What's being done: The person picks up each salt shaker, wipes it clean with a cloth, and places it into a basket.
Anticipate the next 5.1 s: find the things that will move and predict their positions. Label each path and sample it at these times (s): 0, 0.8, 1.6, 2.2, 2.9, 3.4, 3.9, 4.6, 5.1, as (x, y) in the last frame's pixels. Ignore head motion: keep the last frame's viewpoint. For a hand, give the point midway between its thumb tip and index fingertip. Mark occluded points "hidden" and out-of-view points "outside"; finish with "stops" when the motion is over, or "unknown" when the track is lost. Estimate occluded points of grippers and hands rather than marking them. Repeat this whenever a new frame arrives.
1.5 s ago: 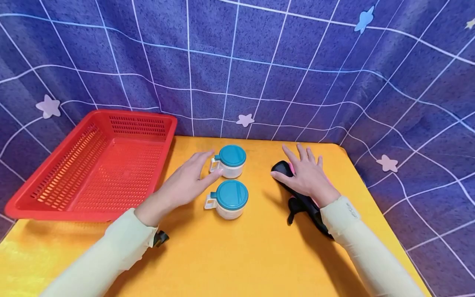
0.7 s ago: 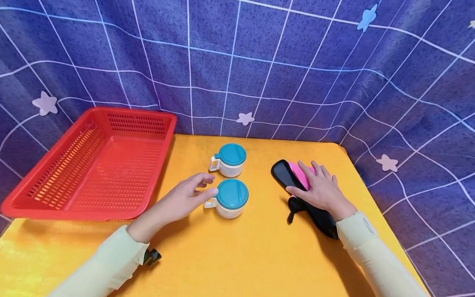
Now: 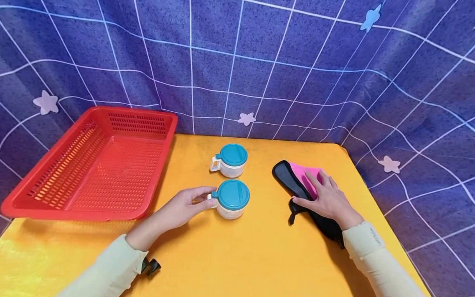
left hand: (212, 196) (208, 200) (207, 202) (207, 202) stops
right hand: (296, 186) (297, 192) (296, 195) (299, 194) (302, 193) (304, 192) (303, 192) (299, 196) (302, 196)

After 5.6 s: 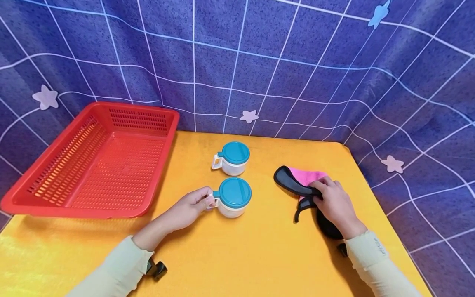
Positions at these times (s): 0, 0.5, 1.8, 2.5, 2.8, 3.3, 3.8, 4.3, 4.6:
clear salt shaker with teal lid: (235, 197) (231, 191) (229, 180) (236, 182) (236, 184) (238, 189) (237, 184) (234, 176) (233, 176)
pink and dark gray cloth: (305, 188) (303, 186) (275, 191) (268, 194) (267, 194) (267, 189) (265, 189) (261, 193) (261, 195)
left hand: (207, 202) (205, 196) (200, 186) (206, 187) (207, 189) (207, 190) (205, 186) (204, 181) (204, 180)
right hand: (307, 192) (307, 188) (280, 192) (266, 191) (264, 191) (263, 185) (260, 187) (258, 190) (258, 193)

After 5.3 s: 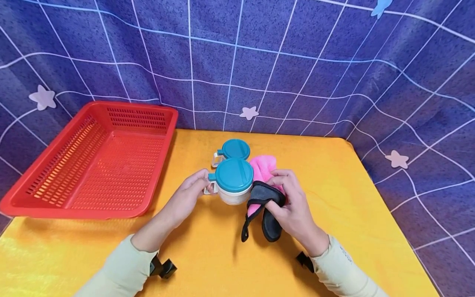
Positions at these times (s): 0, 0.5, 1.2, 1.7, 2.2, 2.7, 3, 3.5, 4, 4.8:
right hand: (259, 191) (264, 183) (261, 187) (260, 192) (260, 193) (267, 186) (265, 182) (262, 184) (262, 188) (268, 185)

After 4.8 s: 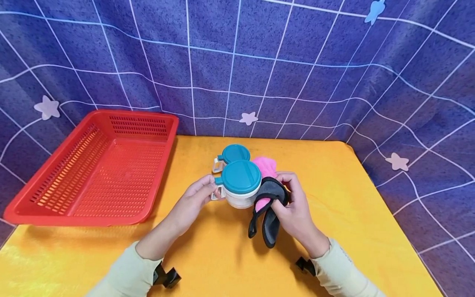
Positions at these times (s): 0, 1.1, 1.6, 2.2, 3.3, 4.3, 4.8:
clear salt shaker with teal lid: (241, 183) (241, 182) (242, 186) (241, 184) (238, 177) (236, 175) (235, 172)
pink and dark gray cloth: (269, 194) (268, 193) (269, 191) (269, 188) (266, 183) (264, 180) (258, 185)
left hand: (212, 189) (212, 188) (212, 193) (211, 188) (210, 181) (211, 182) (208, 179)
right hand: (267, 189) (265, 189) (267, 185) (266, 186) (263, 186) (261, 182) (255, 189)

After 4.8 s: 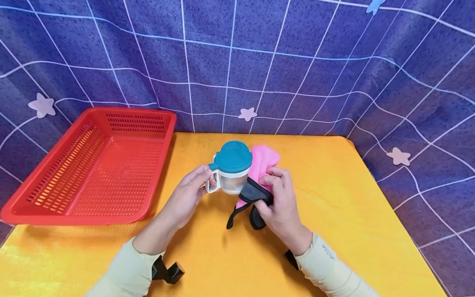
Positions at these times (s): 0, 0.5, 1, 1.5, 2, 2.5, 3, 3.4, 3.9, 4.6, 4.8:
clear salt shaker with teal lid: (233, 170) (234, 167) (233, 170) (230, 162) (231, 164) (230, 167) (228, 161) (225, 163) (226, 166) (231, 159) (232, 158)
pink and dark gray cloth: (257, 182) (258, 183) (260, 170) (250, 180) (251, 177) (253, 166) (242, 176) (243, 172) (245, 161) (237, 181) (237, 181)
left hand: (206, 177) (209, 176) (212, 176) (207, 170) (209, 170) (217, 172) (213, 169) (215, 169) (220, 168) (213, 168) (213, 168)
right hand: (254, 187) (254, 184) (258, 176) (245, 191) (247, 189) (249, 177) (237, 190) (236, 187) (238, 177) (228, 196) (229, 196)

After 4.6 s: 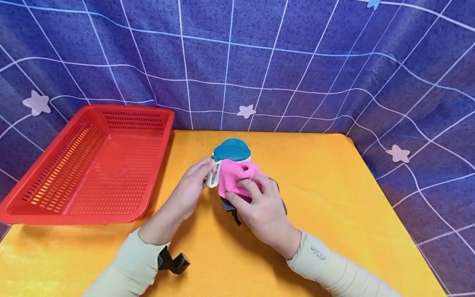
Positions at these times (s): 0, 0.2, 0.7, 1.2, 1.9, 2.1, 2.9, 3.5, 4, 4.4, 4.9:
clear salt shaker with teal lid: (230, 157) (230, 156) (226, 166) (231, 171) (237, 168) (238, 168) (238, 172) (242, 175) (246, 182) (247, 186) (249, 189)
pink and dark gray cloth: (235, 180) (235, 179) (249, 161) (255, 165) (265, 175) (266, 175) (269, 174) (274, 170) (273, 165) (274, 169) (272, 171)
left hand: (212, 167) (212, 166) (211, 170) (211, 174) (203, 175) (206, 176) (206, 177) (215, 176) (215, 182) (215, 186) (215, 189)
right hand: (226, 194) (227, 194) (241, 175) (250, 170) (257, 169) (258, 168) (258, 166) (262, 163) (262, 163) (260, 169) (259, 170)

